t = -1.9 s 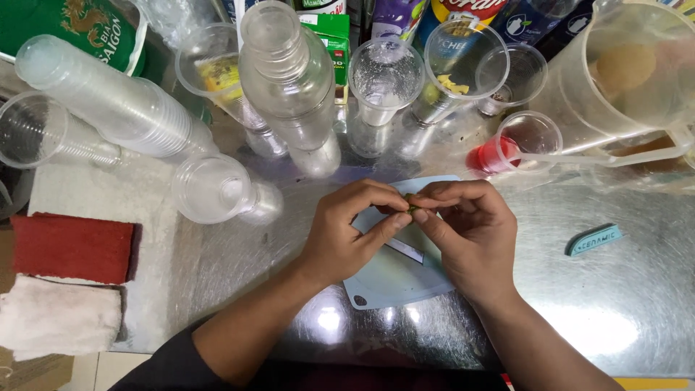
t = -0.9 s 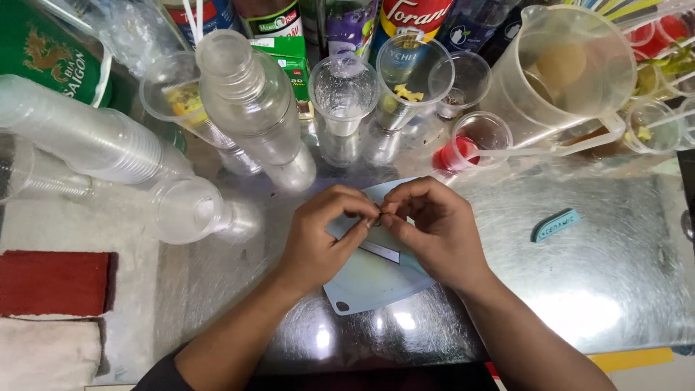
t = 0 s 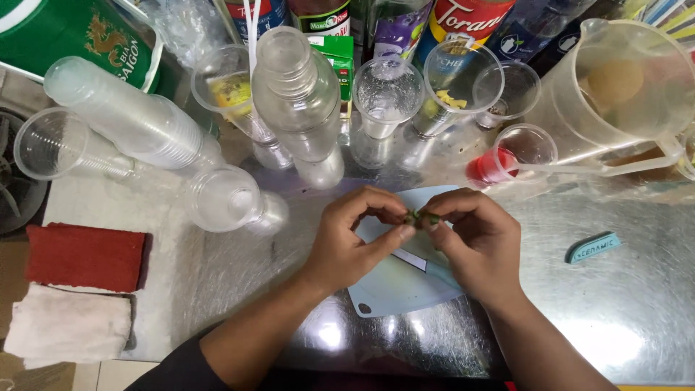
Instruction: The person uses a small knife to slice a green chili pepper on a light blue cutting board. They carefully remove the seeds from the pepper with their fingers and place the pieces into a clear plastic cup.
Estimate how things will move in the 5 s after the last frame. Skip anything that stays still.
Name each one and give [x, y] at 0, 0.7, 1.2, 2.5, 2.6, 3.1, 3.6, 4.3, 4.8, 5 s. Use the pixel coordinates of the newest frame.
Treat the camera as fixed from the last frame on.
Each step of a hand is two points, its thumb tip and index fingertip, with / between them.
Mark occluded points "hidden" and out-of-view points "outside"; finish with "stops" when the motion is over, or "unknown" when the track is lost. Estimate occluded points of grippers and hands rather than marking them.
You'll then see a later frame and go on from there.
left hand: [411, 227]/[404, 212] [400, 216]/[393, 190] [400, 217]/[393, 191] [401, 218]/[402, 198] [401, 217]/[401, 197] [404, 225]/[408, 205] stops
right hand: [427, 220]/[431, 209] [413, 226]/[420, 207] [421, 230]/[430, 210] [417, 227]/[420, 212] [414, 231]/[414, 214] [414, 221]/[416, 215] [417, 230]/[417, 228] [417, 234]/[414, 231] [418, 219]/[412, 215] [417, 216]/[415, 216]

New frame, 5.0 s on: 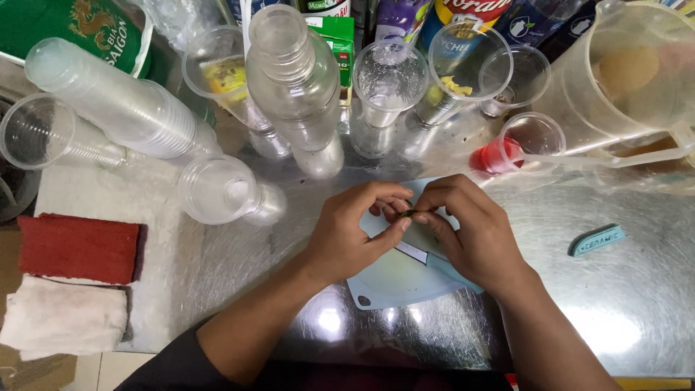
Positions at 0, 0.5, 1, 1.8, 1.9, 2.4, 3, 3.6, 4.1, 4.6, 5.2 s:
left hand: [403, 219]/[409, 194] [403, 218]/[414, 197] [405, 219]/[415, 197] [402, 216]/[406, 194] [403, 217]/[407, 194] [401, 214]/[405, 189] [407, 220]/[409, 186] [408, 221]/[413, 189] [408, 217]/[413, 199] [412, 217]/[420, 199] [413, 222]/[411, 210]
right hand: [418, 208]/[416, 208] [417, 217]/[416, 212] [419, 221]/[411, 214] [416, 219]/[418, 219] [414, 222]/[419, 224] [422, 216]/[429, 194] [420, 220]/[420, 205] [417, 228]/[418, 207] [414, 221]/[415, 211] [427, 213]/[415, 228] [413, 227]/[415, 216]

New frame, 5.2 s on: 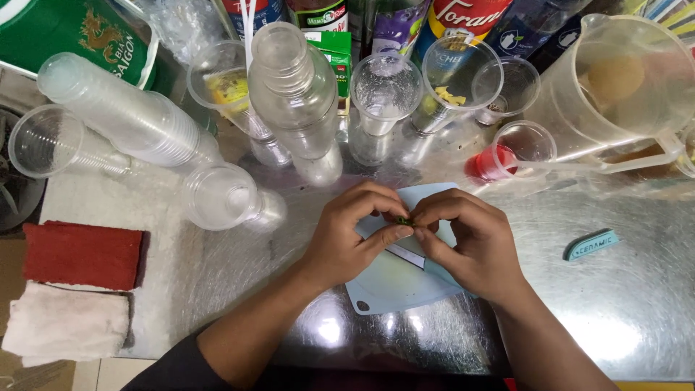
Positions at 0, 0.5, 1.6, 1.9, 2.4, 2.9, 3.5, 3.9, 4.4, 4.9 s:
left hand: [411, 225]/[408, 213] [410, 224]/[413, 214] [399, 223]/[401, 212] [405, 229]/[406, 220] [406, 221]/[408, 219] [399, 220]/[401, 214] [404, 232]/[406, 232] [403, 226]/[403, 232] [405, 226]/[401, 236] [410, 233]/[413, 200]
right hand: [410, 230]/[412, 219] [424, 229]/[414, 226] [407, 221]/[405, 214] [415, 212]/[409, 214] [418, 220]/[411, 232] [410, 219]/[404, 208] [412, 230]/[408, 230] [414, 227]/[408, 224] [414, 229]/[409, 234] [428, 224]/[422, 226]

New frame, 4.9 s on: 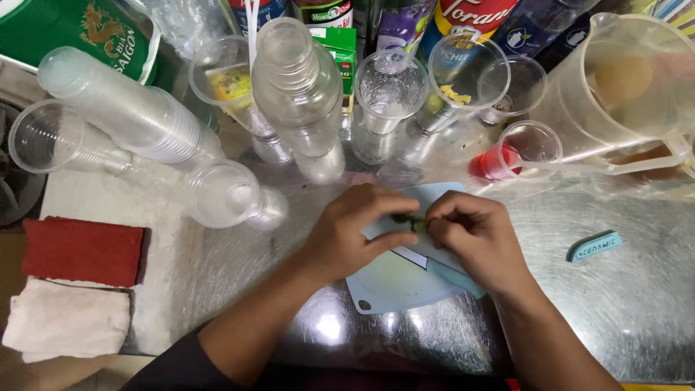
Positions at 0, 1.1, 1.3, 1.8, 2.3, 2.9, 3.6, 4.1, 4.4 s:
small green pepper piece: [418, 224] [407, 215] [407, 216] [409, 218] [416, 208] [413, 210] [412, 206] [416, 203] [414, 209]
left hand: [414, 235]/[419, 201] [402, 220]/[404, 209] [403, 222]/[403, 209] [401, 217]/[404, 208] [407, 223]/[404, 199] [405, 216]/[400, 207] [406, 212]/[407, 198] [399, 210]/[409, 191] [396, 207]/[406, 206]
right hand: [432, 224]/[426, 226] [417, 217]/[412, 211] [417, 214]/[412, 212] [420, 215]/[417, 211] [421, 213]/[423, 200] [410, 230]/[421, 202] [421, 214]/[431, 188] [430, 209]/[430, 190] [424, 213]/[413, 193]

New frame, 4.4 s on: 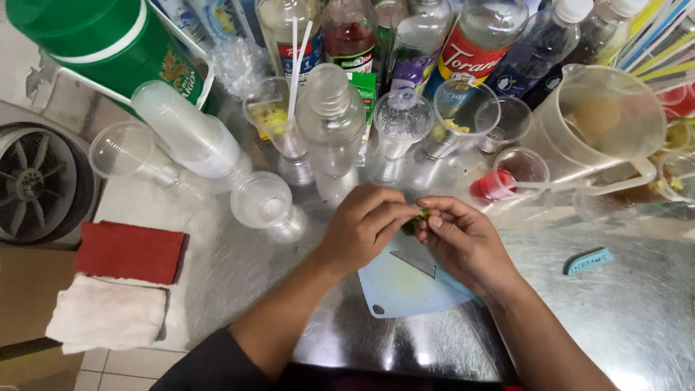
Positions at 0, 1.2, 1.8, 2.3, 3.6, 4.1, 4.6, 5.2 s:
small green pepper piece: [422, 215] [413, 227] [422, 225] [416, 228] [422, 220] [426, 216] [419, 219] [434, 211]
left hand: [408, 210]/[416, 209] [416, 228]/[423, 218] [413, 219]/[426, 220] [402, 222]/[416, 205] [410, 217]/[410, 196] [416, 228]/[416, 200] [413, 225]/[416, 202] [398, 239]/[398, 224]
right hand: [431, 222]/[421, 205] [422, 231]/[425, 216] [434, 220]/[427, 206] [423, 227]/[424, 217] [436, 219]/[437, 199] [438, 213]/[440, 201] [429, 221]/[432, 205] [445, 210]/[450, 197]

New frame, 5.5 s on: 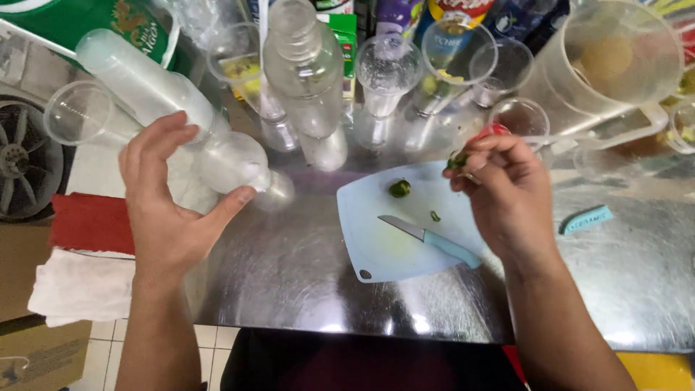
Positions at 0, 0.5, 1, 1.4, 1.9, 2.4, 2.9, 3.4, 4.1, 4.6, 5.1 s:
small green pepper piece: [457, 162] [533, 185] [515, 204] [452, 179] [397, 141] [422, 151] [422, 151] [422, 151] hidden hidden hidden
clear plastic cup: [233, 165] [245, 167] [222, 139] [211, 165] [395, 143] [423, 143] [455, 137] stops
clear plastic cocktail shaker: [305, 67] [305, 67] [305, 67] [305, 67] [305, 67] [305, 67] [305, 67] [305, 67] [306, 66] [364, 139] [416, 182]
plastic cup with red syrup and spoon: [510, 126] [510, 126] [510, 126] [510, 126] [510, 126] [510, 126] [502, 142] [510, 152] [516, 157] stops
left hand: [253, 188]/[197, 133] [272, 195]/[219, 134] [262, 158]/[194, 106] [264, 206]/[178, 125] [420, 172]/[388, 89] [445, 169]/[424, 90] [453, 170]/[460, 97] [424, 173]/[422, 109] [339, 100]/[273, 24] [362, 301]/[351, 62] [494, 226]/[430, 136]
right hand: [468, 162]/[475, 152] [548, 189]/[555, 184] [528, 211]/[535, 202] [462, 185]/[473, 169] [438, 140]/[433, 126] [507, 174]/[567, 121] [485, 156]/[538, 107] [498, 172]/[541, 114] [554, 170]/[611, 135] [358, 272]/[406, 90] [416, 247]/[495, 167]

